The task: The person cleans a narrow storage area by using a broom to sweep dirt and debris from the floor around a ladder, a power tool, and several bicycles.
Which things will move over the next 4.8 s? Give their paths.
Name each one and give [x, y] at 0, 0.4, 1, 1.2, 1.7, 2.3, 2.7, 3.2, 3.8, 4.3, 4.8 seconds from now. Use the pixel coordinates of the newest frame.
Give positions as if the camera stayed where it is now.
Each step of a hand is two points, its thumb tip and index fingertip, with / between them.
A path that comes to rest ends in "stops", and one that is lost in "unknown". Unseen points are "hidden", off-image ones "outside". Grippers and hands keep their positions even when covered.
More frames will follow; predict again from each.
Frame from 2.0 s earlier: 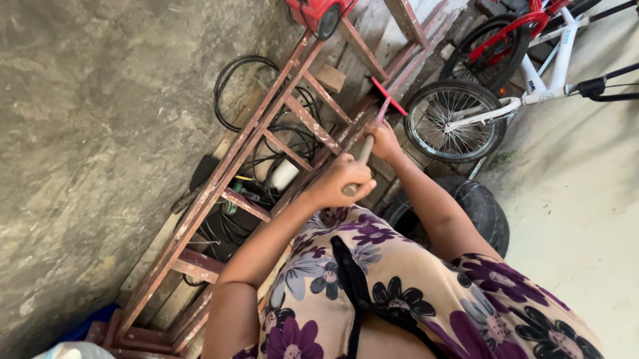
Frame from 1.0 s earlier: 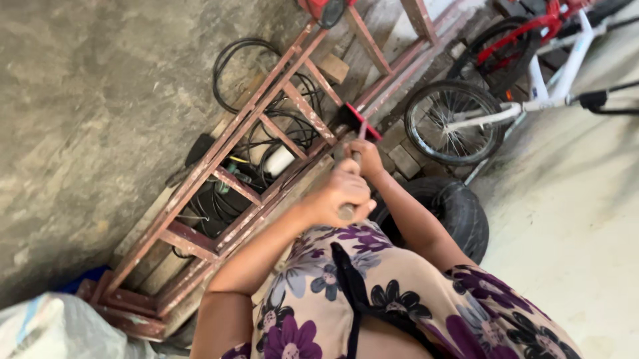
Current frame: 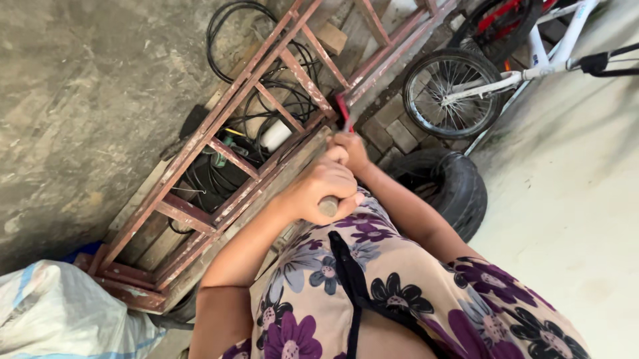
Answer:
broom with red head and wooden handle: [346, 128] [346, 143] [361, 160] [356, 173] [375, 165] [371, 166] [364, 168] [365, 183] [364, 167] [368, 152] [344, 157]
left hand: [357, 197]/[329, 201] [314, 219]/[293, 223] [335, 216]/[326, 214] [348, 208]/[337, 210] [372, 206]/[358, 208] [367, 202]/[358, 204] [377, 235]/[364, 235] [392, 201]/[381, 203] [382, 193]/[369, 199] [359, 196]/[352, 201] [361, 162]/[348, 172]
right hand: [333, 144]/[341, 146] [330, 147]/[338, 153] [347, 170]/[351, 165] [338, 176]/[347, 180] [354, 172]/[360, 170] [348, 165]/[357, 167] [348, 175]/[346, 174] [350, 176]/[352, 171] [349, 171]/[354, 170] [344, 156]/[352, 159] [335, 157]/[335, 148]

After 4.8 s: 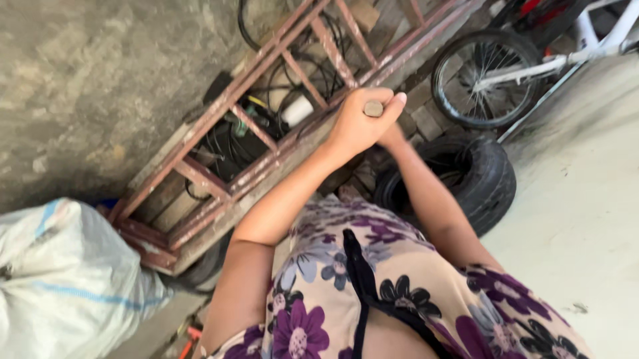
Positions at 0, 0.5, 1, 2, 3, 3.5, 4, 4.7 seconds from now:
broom with red head and wooden handle: [373, 110] [361, 145] [375, 123] [377, 137] [415, 102] [408, 107] [377, 160] [373, 163]
left hand: [399, 97]/[383, 110] [395, 69]/[381, 87] [398, 90]/[389, 98] [408, 88]/[396, 92] [425, 122]/[418, 122] [435, 105]/[415, 111] [443, 95]/[422, 103] [428, 98]/[409, 107]
right hand: [361, 118]/[362, 109] [349, 122]/[350, 108] [358, 119]/[360, 109] [356, 128]/[355, 115] [391, 114]/[394, 102] [386, 116]/[390, 103] [368, 128]/[373, 110] [359, 137]/[361, 122]

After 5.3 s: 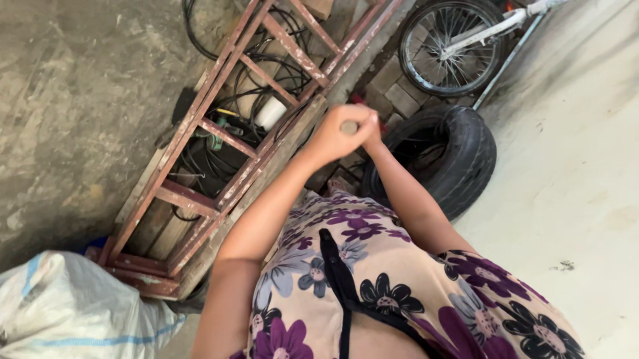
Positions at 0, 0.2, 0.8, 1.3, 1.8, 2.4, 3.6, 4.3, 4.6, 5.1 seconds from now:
broom with red head and wooden handle: [355, 118] [372, 106] [386, 95] [380, 75] [365, 38] outside outside outside outside outside
left hand: [375, 122]/[361, 128] [397, 99]/[384, 106] [418, 91]/[399, 94] [409, 62]/[401, 65] [389, 9]/[379, 17] outside outside outside outside outside
right hand: [349, 117]/[353, 116] [358, 113]/[364, 108] [369, 107]/[369, 98] [365, 87]/[365, 78] [362, 50]/[365, 45] outside outside outside outside outside

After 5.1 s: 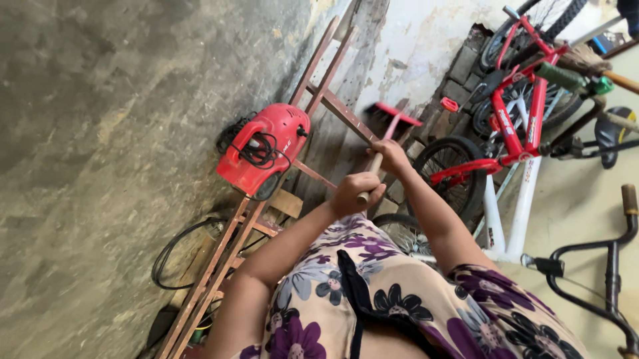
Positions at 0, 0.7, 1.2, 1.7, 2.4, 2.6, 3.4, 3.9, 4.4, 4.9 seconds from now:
broom with red head and wooden handle: [385, 140] [403, 101] [405, 92] [389, 92] [391, 151] [395, 150] [384, 91] [423, 135] [422, 144] [402, 137]
left hand: [384, 185]/[374, 190] [399, 128]/[391, 137] [401, 128]/[392, 134] [396, 142]/[384, 149] [375, 198]/[366, 202] [379, 206]/[370, 209] [471, 44]/[443, 54] [470, 112]/[439, 120] [456, 140]/[433, 145] [457, 202]/[428, 197]
right hand: [367, 153]/[376, 155] [379, 121]/[387, 123] [381, 118]/[384, 116] [367, 118]/[373, 119] [370, 168]/[370, 160] [373, 163]/[374, 159] [363, 80]/[370, 100] [410, 130]/[412, 138] [408, 139]/[414, 139] [387, 145]/[384, 140]

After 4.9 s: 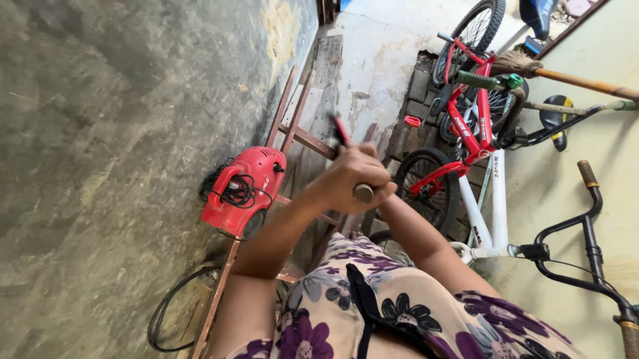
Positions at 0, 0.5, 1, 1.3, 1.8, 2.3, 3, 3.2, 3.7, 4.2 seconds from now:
broom with red head and wooden handle: [349, 150] [299, 164] [297, 133] [306, 143] [292, 155] [288, 164] [257, 168] [255, 201] [271, 212] [292, 201]
left hand: [391, 192]/[367, 193] [269, 224]/[255, 230] [284, 225]/[273, 236] [312, 204]/[304, 208] [307, 225]/[296, 234] [297, 234]/[286, 249] [239, 239]/[235, 255] [238, 309]/[227, 330] [274, 314]/[260, 335] [310, 297]/[296, 318]
right hand: [346, 161]/[344, 157] [295, 168]/[296, 163] [292, 129]/[299, 132] [301, 146]/[304, 144] [285, 152]/[298, 157] [286, 166]/[292, 165] [260, 155]/[266, 155] [265, 189]/[268, 187] [280, 193]/[280, 192] [288, 182]/[298, 185]

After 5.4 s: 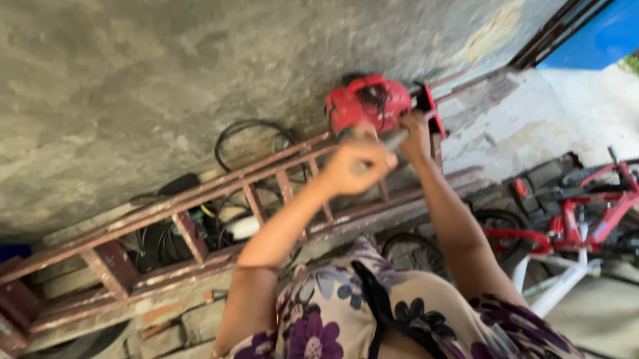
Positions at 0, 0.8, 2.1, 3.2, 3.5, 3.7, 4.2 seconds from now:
broom with red head and wooden handle: [401, 137] [296, 191] [303, 189] [301, 189] [276, 208] [318, 184] [305, 190]
left hand: [394, 169]/[384, 174] [164, 342]/[143, 339] [191, 334]/[166, 336] [180, 280]/[178, 274] [80, 342]/[76, 340] [207, 263]/[190, 267] [198, 263]/[186, 264]
right hand: [396, 123]/[400, 131] [315, 158]/[323, 172] [313, 163]/[322, 173] [316, 155]/[319, 166] [295, 166]/[303, 179] [329, 152]/[332, 161] [317, 161]/[320, 172]

